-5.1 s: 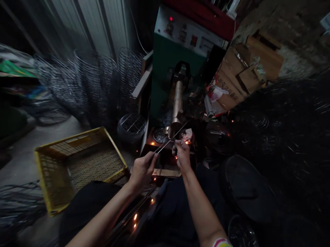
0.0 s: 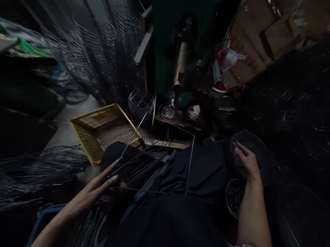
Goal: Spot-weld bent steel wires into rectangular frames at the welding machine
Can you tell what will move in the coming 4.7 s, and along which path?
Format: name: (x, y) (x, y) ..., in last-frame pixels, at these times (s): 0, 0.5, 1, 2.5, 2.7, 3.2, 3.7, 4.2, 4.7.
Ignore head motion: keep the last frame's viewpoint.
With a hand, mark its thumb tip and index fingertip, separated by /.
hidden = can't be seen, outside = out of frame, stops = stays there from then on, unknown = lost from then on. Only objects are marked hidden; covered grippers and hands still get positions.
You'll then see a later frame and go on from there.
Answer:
rectangular steel wire frame: (158, 156) (148, 148) (170, 151) (173, 149) (173, 148) (173, 149) (174, 148) (173, 150) (175, 148)
straight steel wire rod: (235, 145) (228, 129) (186, 147) (180, 146) (183, 147) (185, 145) (188, 143) (186, 143) (184, 144)
left hand: (119, 178)/(119, 162) (115, 190)/(106, 173) (143, 176)/(135, 161) (148, 176)/(140, 160) stops
right hand: (235, 147)/(235, 142) (225, 146)/(227, 136) (184, 180)/(182, 158) (178, 176)/(178, 157) (180, 175)/(180, 156) (184, 175)/(183, 156) (188, 176)/(187, 156) (185, 172)/(183, 155) (187, 170)/(186, 154)

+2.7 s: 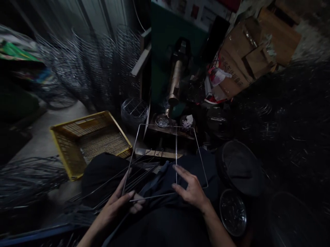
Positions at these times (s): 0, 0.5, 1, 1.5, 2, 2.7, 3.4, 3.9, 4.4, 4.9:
straight steel wire rod: (176, 157) (178, 155) (181, 153) (180, 153) (177, 155) (178, 154) (185, 151) (183, 152) (182, 149) (179, 153)
right hand: (173, 188)/(173, 167) (177, 188)/(176, 167) (181, 189)/(181, 167) (178, 184)/(177, 166) (181, 182)/(179, 165) (188, 188)/(184, 167) (189, 182)/(187, 164) (193, 183)/(190, 165) (193, 181)/(190, 163) (183, 185)/(182, 166)

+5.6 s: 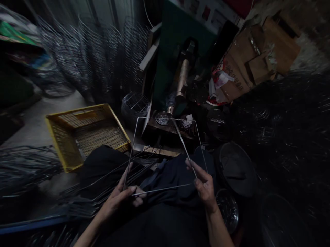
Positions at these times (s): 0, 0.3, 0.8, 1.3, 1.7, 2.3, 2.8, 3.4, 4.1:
rectangular steel wire frame: (167, 154) (168, 156) (171, 157) (167, 155) (168, 156) (167, 157) (168, 158) (169, 155) (169, 108)
straight steel wire rod: (185, 148) (187, 147) (170, 155) (181, 156) (184, 151) (172, 156) (173, 156) (173, 154) (173, 107)
left hand: (138, 186)/(130, 166) (138, 187)/(131, 168) (140, 187)/(134, 169) (137, 187)/(129, 168) (138, 189)/(130, 169) (135, 193)/(127, 171) (134, 196)/(127, 172) (135, 192)/(124, 169) (144, 130)/(141, 114)
right hand: (194, 180)/(190, 161) (194, 178)/(190, 160) (177, 188)/(175, 169) (181, 191)/(181, 171) (181, 182)/(182, 165) (169, 200)/(168, 177) (172, 201)/(169, 177) (173, 197)/(169, 174) (172, 135)/(175, 119)

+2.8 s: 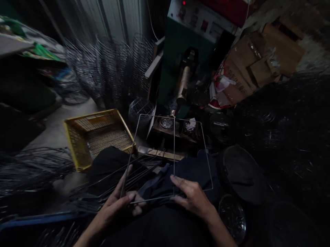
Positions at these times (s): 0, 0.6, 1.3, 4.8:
rectangular steel wire frame: (169, 157) (170, 155) (171, 110) hidden
straight steel wire rod: (174, 156) (175, 154) (174, 110) hidden
left hand: (136, 191)/(131, 170) (138, 188)/(129, 167) (147, 131)/(145, 117) unknown
right hand: (173, 200)/(170, 176) (174, 196)/(170, 173) (174, 136)/(176, 121) (232, 214)/(231, 213)

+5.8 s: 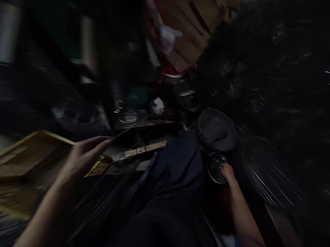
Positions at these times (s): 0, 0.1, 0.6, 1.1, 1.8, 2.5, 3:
rectangular steel wire frame: (131, 134) (123, 130) (128, 122) (112, 124) (104, 118) (102, 115) (105, 114)
small metal pin: hidden hidden hidden (117, 124) (111, 119) (108, 113) (111, 113)
left hand: (114, 140)/(115, 140) (103, 141)/(106, 140) (111, 131)/(116, 132) (92, 151)/(98, 148) (84, 147)/(93, 145) (81, 141)/(91, 139) (81, 136)/(93, 136)
right hand: (215, 159)/(216, 163) (215, 154)/(214, 157) (149, 127)/(149, 129) (115, 125)/(120, 130) (110, 120)/(118, 125) (107, 115)/(115, 120) (110, 114)/(118, 120)

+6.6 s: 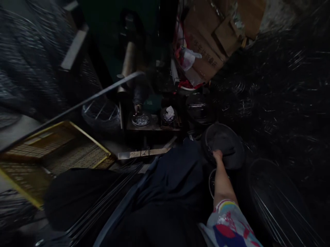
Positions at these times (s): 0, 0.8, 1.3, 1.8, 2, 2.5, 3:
rectangular steel wire frame: hidden (101, 196) (103, 188) (121, 176) (124, 175) (139, 167) (137, 166)
straight steel wire rod: hidden (206, 141) (182, 137) (157, 158) (156, 159) (141, 162) (141, 163)
right hand: (210, 148)/(212, 149) (204, 145)/(206, 135) (188, 164)/(186, 146) (163, 197)/(157, 173) (159, 197)/(154, 174) (145, 205)/(139, 179) (149, 208)/(139, 182)

